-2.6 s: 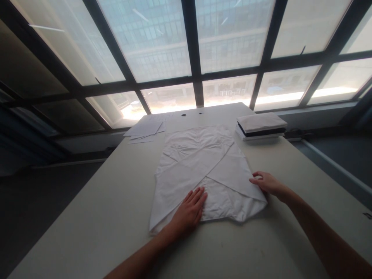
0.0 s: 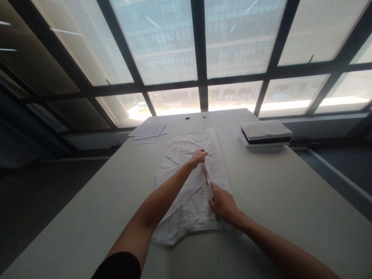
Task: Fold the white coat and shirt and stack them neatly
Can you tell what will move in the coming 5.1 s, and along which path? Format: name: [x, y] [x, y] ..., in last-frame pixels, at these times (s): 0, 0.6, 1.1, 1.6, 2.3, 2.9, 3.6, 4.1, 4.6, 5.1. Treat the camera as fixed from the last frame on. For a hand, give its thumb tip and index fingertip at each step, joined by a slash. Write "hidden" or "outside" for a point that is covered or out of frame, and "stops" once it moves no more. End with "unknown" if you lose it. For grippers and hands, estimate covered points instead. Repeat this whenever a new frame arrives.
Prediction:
white shirt: [192, 181] [192, 178] [193, 178] [190, 178] [191, 186] [193, 182] [192, 186] stops
left hand: [209, 153]/[206, 150] [205, 142]/[204, 137] [212, 145]/[212, 138] [220, 151]/[218, 144] [220, 148]/[220, 144] [219, 138]/[217, 133] [224, 152]/[222, 145] [219, 143]/[219, 142] [221, 168]/[221, 159] [221, 170]/[220, 161]
right hand: [213, 199]/[210, 185] [212, 201]/[209, 183] [208, 201]/[205, 192] [211, 194]/[214, 180] [215, 227]/[211, 204] [216, 232]/[210, 204] [218, 229]/[211, 204] [217, 235]/[209, 212] [228, 200]/[220, 188] [229, 235]/[220, 214]

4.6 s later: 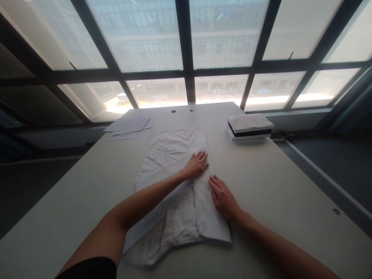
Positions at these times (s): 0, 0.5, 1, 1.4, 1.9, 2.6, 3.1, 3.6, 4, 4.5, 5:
left hand: [208, 163]/[208, 153] [208, 165]/[207, 155] [207, 165]/[204, 154] [199, 145]/[194, 140] [196, 135]/[192, 130] [197, 135]/[195, 131] [210, 136]/[206, 131] [210, 130]/[207, 126] [215, 154]/[208, 145] [213, 153]/[208, 145] [209, 149]/[208, 144]
right hand: [214, 194]/[207, 183] [215, 228]/[206, 209] [201, 208]/[199, 191] [200, 210]/[198, 192] [203, 212]/[198, 192] unknown

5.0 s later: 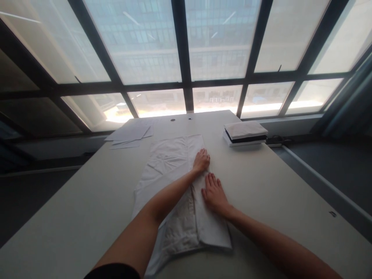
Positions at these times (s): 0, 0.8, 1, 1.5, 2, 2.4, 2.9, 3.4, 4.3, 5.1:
white shirt: [179, 190] [181, 193] [181, 192] [180, 191] [180, 193] [181, 195] [179, 197] [178, 196] [190, 191] [190, 191]
left hand: [209, 155]/[207, 150] [198, 154]/[201, 147] [199, 156]/[202, 148] [209, 157]/[207, 151] [207, 177]/[209, 168] [171, 190]/[173, 178] [137, 206]/[136, 199] [145, 197]/[143, 199] [186, 191]/[186, 191] [186, 192]/[184, 194]
right hand: [204, 190]/[207, 177] [202, 178]/[201, 167] [202, 191]/[201, 177] unknown

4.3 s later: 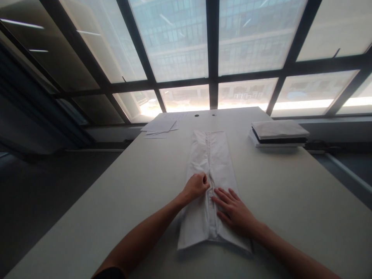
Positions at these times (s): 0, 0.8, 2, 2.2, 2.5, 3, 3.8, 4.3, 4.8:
white shirt: [210, 184] [211, 185] [211, 184] [210, 185] [210, 184] [210, 183] [211, 190] [212, 194] [212, 196]
left hand: [206, 183]/[206, 184] [207, 184]/[205, 186] [201, 157]/[201, 150] [203, 150]/[201, 143] [205, 144]/[200, 139] [197, 142]/[197, 139] [192, 152]/[192, 147] [196, 159]/[193, 151] [187, 154]/[190, 152]
right hand: [219, 213]/[211, 199] [219, 213]/[211, 199] [203, 210]/[196, 197] [202, 211]/[196, 196] [202, 210]/[196, 195] [201, 209]/[196, 196] [206, 227]/[196, 209] [207, 158]/[207, 157] unknown

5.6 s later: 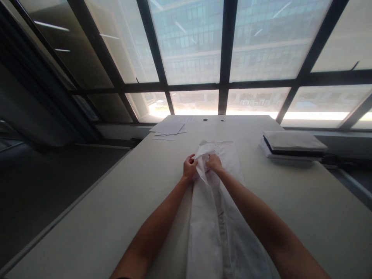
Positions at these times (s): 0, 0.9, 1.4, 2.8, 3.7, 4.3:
left hand: [199, 160]/[196, 155] [194, 159]/[190, 154] [195, 159]/[191, 154] [195, 159]/[191, 154] [196, 158]/[194, 154] [209, 169]/[212, 163]
right hand: [207, 162]/[207, 157] [207, 160]/[204, 157] [203, 169]/[199, 161] [204, 163]/[207, 162] [204, 166]/[202, 160] [206, 141]/[206, 143]

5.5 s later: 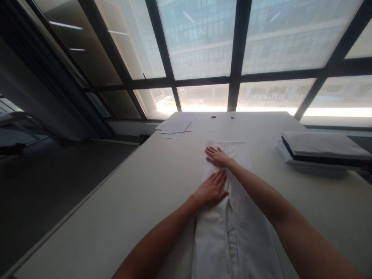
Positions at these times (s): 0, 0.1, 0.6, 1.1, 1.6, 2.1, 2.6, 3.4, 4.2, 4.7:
white shirt: [230, 203] [230, 202] [231, 201] [231, 206] [229, 210] [230, 213] [229, 213] [227, 204] [229, 208] [232, 219]
left hand: [229, 193]/[227, 175] [230, 195]/[228, 177] [221, 182]/[225, 171] [227, 184]/[229, 173] [228, 188]/[227, 175] [228, 188]/[232, 178] [224, 182]/[222, 170] [225, 150]/[223, 144] [225, 193]/[226, 179] outside/[238, 250]
right hand: [207, 158]/[205, 151] [207, 154]/[206, 147] [214, 144]/[215, 137] [230, 173]/[229, 171] [240, 180]/[231, 176] [232, 195]/[229, 180] stops

